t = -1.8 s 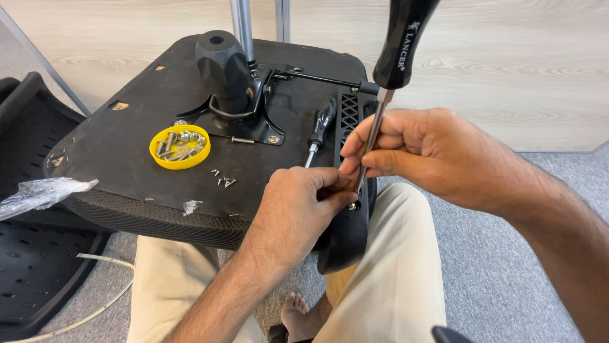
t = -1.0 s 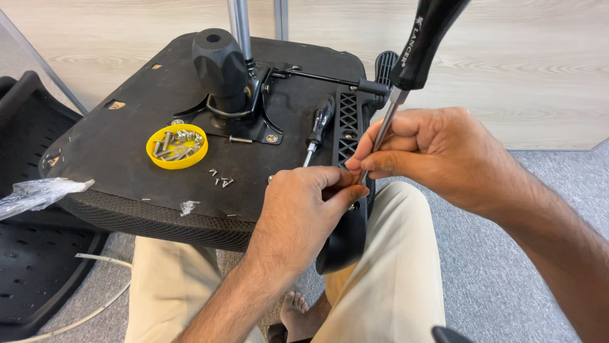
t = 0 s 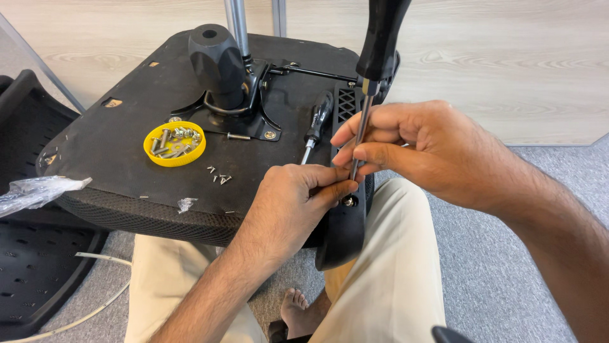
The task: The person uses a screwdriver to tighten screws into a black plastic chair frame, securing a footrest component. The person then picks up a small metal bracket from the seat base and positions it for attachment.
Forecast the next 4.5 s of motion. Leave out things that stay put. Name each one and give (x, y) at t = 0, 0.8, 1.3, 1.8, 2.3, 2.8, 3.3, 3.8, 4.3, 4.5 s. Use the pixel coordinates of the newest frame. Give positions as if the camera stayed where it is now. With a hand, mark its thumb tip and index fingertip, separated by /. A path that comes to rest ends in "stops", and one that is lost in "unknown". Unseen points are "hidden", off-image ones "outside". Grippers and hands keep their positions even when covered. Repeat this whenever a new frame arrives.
large black Lancer screwdriver: (375, 65) (375, 68) (385, 72) (400, 57) (394, 54) (394, 59) (395, 55) (388, 61) (388, 66) (398, 59)
left hand: (353, 192)/(352, 181) (355, 190)/(356, 179) (353, 199)/(350, 187) (354, 194)/(356, 181) (355, 193)/(357, 179) (371, 165)/(369, 159) (368, 164)/(365, 161) (366, 160)/(359, 161) (366, 167)/(362, 163) (369, 167)/(367, 155)
right hand: (366, 148)/(346, 142) (360, 154)/(353, 151) (361, 161)/(362, 156) (413, 66)/(379, 32) (398, 80)/(377, 54) (376, 104)/(367, 65) (408, 68)/(364, 44) (400, 62)/(356, 38) (394, 77)/(376, 53) (377, 85)/(381, 53)

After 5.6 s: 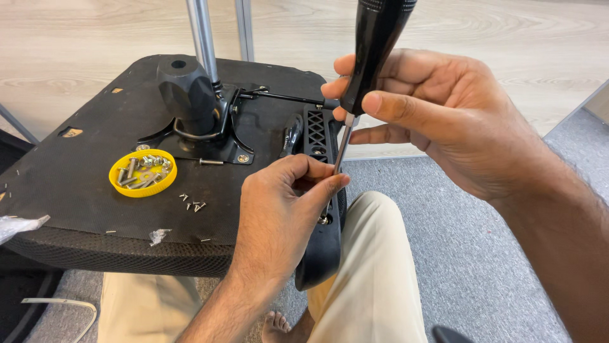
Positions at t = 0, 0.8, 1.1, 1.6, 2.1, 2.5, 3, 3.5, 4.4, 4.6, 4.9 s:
large black Lancer screwdriver: (362, 84) (388, 88) (374, 85) (371, 87) (372, 88) (372, 90) (355, 89) (352, 95) (362, 96) (359, 98) (377, 102)
left hand: (343, 179)/(336, 183) (345, 185)/(345, 178) (342, 183)/(341, 178) (341, 185)/(341, 176) (342, 185)/(341, 174) (344, 187)/(341, 175) (342, 184)/(335, 181) (340, 188)/(340, 172) (341, 198)/(333, 180) stops
right hand: (375, 100)/(348, 76) (383, 107)/(348, 68) (365, 109)/(333, 64) (367, 110)/(337, 74) (374, 108)/(339, 68) (367, 113)/(347, 94) (340, 124)/(325, 99) (344, 148)/(349, 138) (338, 162)/(348, 156) (344, 169)/(328, 156) (345, 171)/(353, 168)

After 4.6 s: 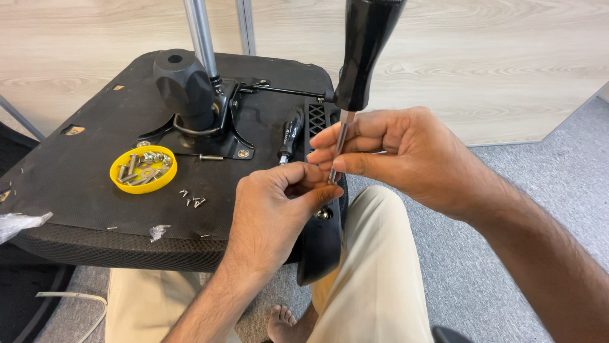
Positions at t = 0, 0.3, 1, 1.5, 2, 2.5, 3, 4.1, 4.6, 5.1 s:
large black Lancer screwdriver: (354, 90) (373, 94) (360, 93) (356, 93) (355, 95) (360, 94) (348, 93) (348, 90) (351, 96) (353, 90)
left hand: (335, 194)/(333, 183) (337, 195)/(342, 172) (337, 195)/(330, 186) (336, 194)/(328, 185) (339, 196)/(332, 182) (328, 195)/(331, 185) stops
right hand: (340, 162)/(324, 150) (343, 165)/(351, 162) (339, 162)/(322, 153) (339, 162)/(320, 149) (338, 166)/(326, 162) (334, 164)/(343, 163) (336, 160)/(320, 155) (327, 163)/(330, 164) (326, 169)/(327, 162) (333, 168)/(328, 161)

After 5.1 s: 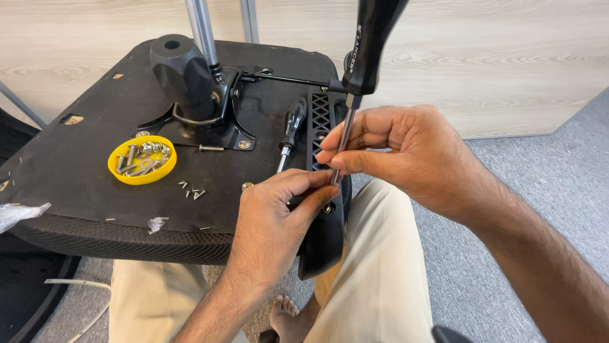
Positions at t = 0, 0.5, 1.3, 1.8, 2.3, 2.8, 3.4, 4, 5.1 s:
large black Lancer screwdriver: (361, 80) (364, 83) (362, 91) (346, 86) (344, 89) (371, 78) (405, 83) (378, 76) (381, 88)
left hand: (333, 193)/(334, 180) (332, 193)/(334, 179) (333, 200)/(334, 180) (335, 196)/(330, 187) (333, 199)/(326, 195) (339, 203)/(330, 193) (340, 198)/(330, 189) (340, 207)/(334, 200) (334, 213)/(334, 196)
right hand: (339, 161)/(334, 153) (340, 164)/(329, 152) (333, 167)/(348, 172) (335, 165)/(323, 160) (331, 168)/(334, 169) (340, 165)/(343, 159) (358, 172)/(347, 174) (348, 171)/(330, 150) (342, 175)/(346, 171)

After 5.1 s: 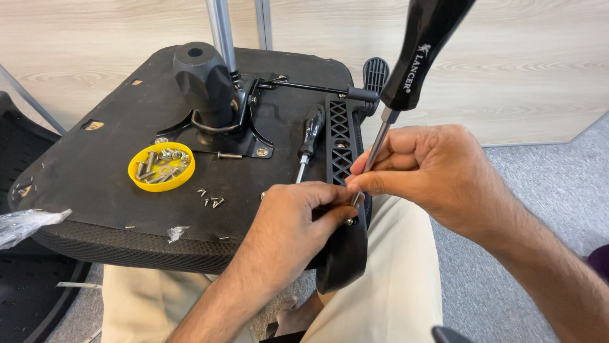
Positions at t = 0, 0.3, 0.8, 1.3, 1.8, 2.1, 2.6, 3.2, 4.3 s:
large black Lancer screwdriver: (402, 91) (400, 95) (392, 93) (399, 92) (394, 93) (394, 99) (398, 95) (395, 89) (464, 51)
left hand: (350, 218)/(349, 200) (347, 208)/(348, 194) (349, 207)/(346, 203) (352, 208)/(352, 198) (360, 212)/(351, 194) (356, 213)/(349, 200) (355, 212)/(348, 208) (356, 211)/(345, 206) (373, 251)/(339, 178)
right hand: (360, 180)/(363, 175) (357, 181)/(355, 177) (360, 180)/(344, 173) (362, 179)/(343, 173) (361, 187)/(347, 182) (363, 190)/(353, 189) (363, 188)/(355, 184) (367, 184)/(357, 180) (394, 135)/(390, 126)

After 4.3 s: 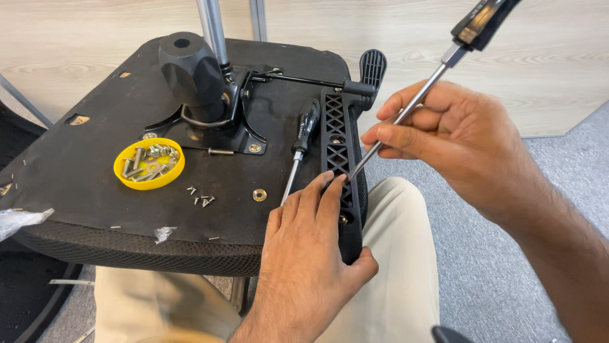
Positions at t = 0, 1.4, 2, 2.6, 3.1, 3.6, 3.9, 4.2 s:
large black Lancer screwdriver: (464, 42) (399, 41) (389, 44) (391, 44) (394, 44) (391, 45) stops
black office chair seat with armrest: (192, 154) (206, 149) stops
left hand: (367, 252)/(333, 176) (347, 157)/(341, 147) (347, 160)/(340, 152) (350, 166)/(339, 154) (350, 160)/(344, 151) (349, 161)/(341, 151) (352, 160)/(339, 150) (349, 155)/(339, 153)
right hand: (390, 131)/(386, 122) (362, 121)/(358, 121) (364, 125)/(351, 120) (363, 126)/(351, 123) (365, 126)/(354, 128) (367, 120)/(353, 125) (365, 125)/(354, 128) (363, 126)/(352, 129)

